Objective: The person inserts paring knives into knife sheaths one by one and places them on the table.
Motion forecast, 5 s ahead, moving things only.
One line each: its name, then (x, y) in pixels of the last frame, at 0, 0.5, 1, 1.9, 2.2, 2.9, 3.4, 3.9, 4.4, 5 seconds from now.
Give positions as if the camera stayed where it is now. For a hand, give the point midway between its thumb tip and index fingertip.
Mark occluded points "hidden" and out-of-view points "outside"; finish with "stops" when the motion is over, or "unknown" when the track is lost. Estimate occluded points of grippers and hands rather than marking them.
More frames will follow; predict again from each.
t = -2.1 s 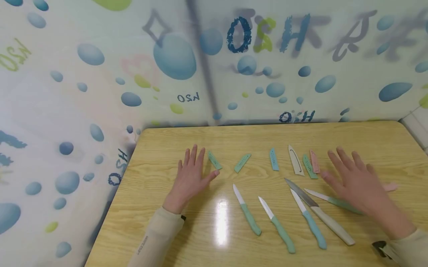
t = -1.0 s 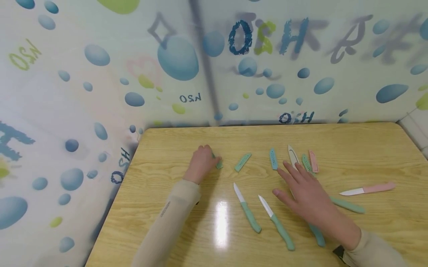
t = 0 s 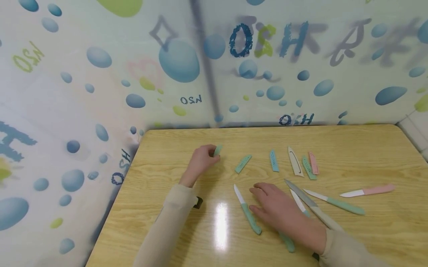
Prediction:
green knife sheath: (217, 152) (215, 154) (214, 155) (222, 158) (224, 159) (232, 164) (235, 166) (237, 166) (238, 166) (241, 167)
green-handled paring knife: (247, 211) (246, 209) (245, 209) (267, 197) (269, 196) (270, 192) (270, 190) (269, 189) (266, 193) (265, 193)
left hand: (216, 154) (215, 149) (212, 150) (219, 153) (221, 154) (228, 158) (232, 160) (233, 160) (235, 161) (239, 162)
right hand: (247, 199) (243, 212) (245, 215) (263, 199) (263, 199) (263, 193) (263, 192) (261, 192) (259, 195) (258, 197)

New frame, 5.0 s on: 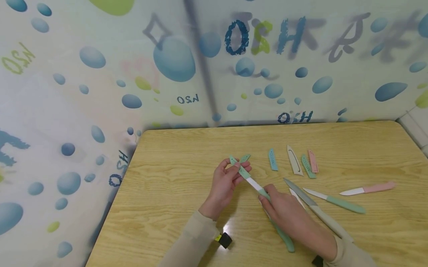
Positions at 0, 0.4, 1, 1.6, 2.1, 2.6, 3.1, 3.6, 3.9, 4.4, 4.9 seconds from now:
green knife sheath: (239, 167) (242, 169) (244, 169) (246, 170) (241, 167) (246, 170) (244, 169) (235, 170) (228, 171) (214, 170) (205, 171)
green-handled paring knife: (263, 193) (263, 192) (262, 191) (261, 189) (258, 186) (259, 187) (255, 187) (241, 189) (230, 190) (215, 188) (205, 187)
left hand: (237, 162) (238, 163) (241, 163) (243, 164) (238, 162) (243, 164) (241, 162) (231, 162) (225, 166) (211, 162) (201, 164)

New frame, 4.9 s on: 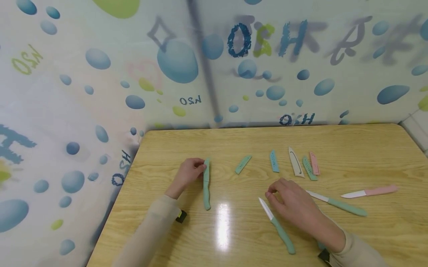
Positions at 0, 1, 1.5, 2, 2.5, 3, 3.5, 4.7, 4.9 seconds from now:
green knife sheath: (243, 165) (243, 165) (243, 165) (245, 164) (247, 160) (242, 156) (236, 158) (224, 161) (224, 161)
left hand: (202, 164) (205, 164) (232, 157) (242, 158) (241, 161) (239, 156) (236, 150) (223, 153) (223, 153)
right hand: (265, 195) (270, 185) (277, 183) (278, 186) (279, 188) (275, 193) (271, 203) (273, 226) (273, 227)

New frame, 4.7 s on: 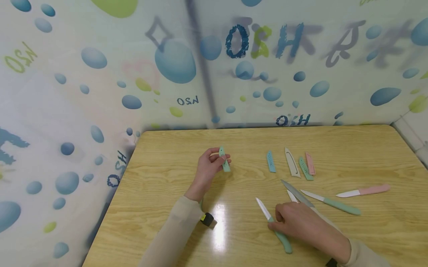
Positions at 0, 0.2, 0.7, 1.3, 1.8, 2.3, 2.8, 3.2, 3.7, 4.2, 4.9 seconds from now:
green knife sheath: (224, 160) (224, 160) (224, 161) (225, 162) (227, 164) (232, 166) (235, 167) (235, 167) (237, 168) (239, 169) (240, 171)
green-handled paring knife: (274, 224) (273, 224) (274, 223) (277, 212) (279, 202) (279, 198) (276, 194) (274, 197) (272, 195) (272, 196) (268, 195)
left hand: (221, 153) (221, 154) (221, 154) (221, 156) (223, 157) (226, 160) (229, 161) (229, 160) (231, 162) (232, 162) (234, 164)
right hand: (271, 226) (271, 227) (272, 226) (273, 214) (272, 204) (272, 200) (272, 199) (267, 199) (265, 198) stops

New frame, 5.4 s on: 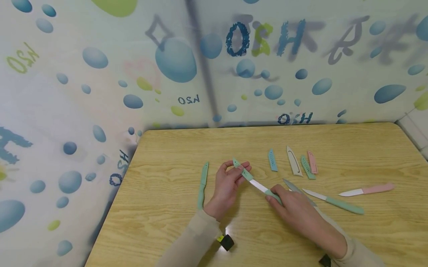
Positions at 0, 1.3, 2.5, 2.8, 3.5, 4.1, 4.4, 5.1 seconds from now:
green knife sheath: (243, 170) (247, 172) (251, 175) (252, 175) (254, 175) (250, 175) (239, 173) (222, 170)
green-handled paring knife: (271, 194) (270, 193) (269, 192) (268, 191) (268, 190) (261, 193) (246, 192) (220, 188)
left hand: (236, 164) (240, 166) (245, 167) (246, 168) (248, 169) (244, 167) (235, 165) (220, 161)

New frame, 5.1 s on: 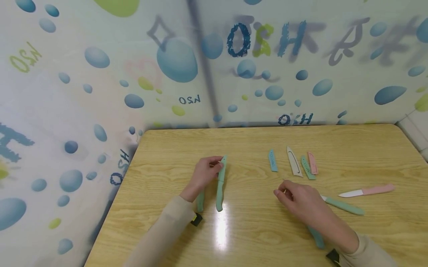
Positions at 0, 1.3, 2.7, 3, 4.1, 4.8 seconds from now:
green-handled paring knife: (220, 188) (218, 190) (217, 197) (217, 197) (217, 197) hidden
blue knife sheath: (273, 161) (273, 161) (273, 161) (272, 161) (261, 173) (263, 174)
left hand: (220, 161) (215, 164) (228, 162) (228, 163) (246, 165) (259, 168)
right hand: (272, 193) (279, 191) (276, 166) (273, 169) (269, 176) (288, 182)

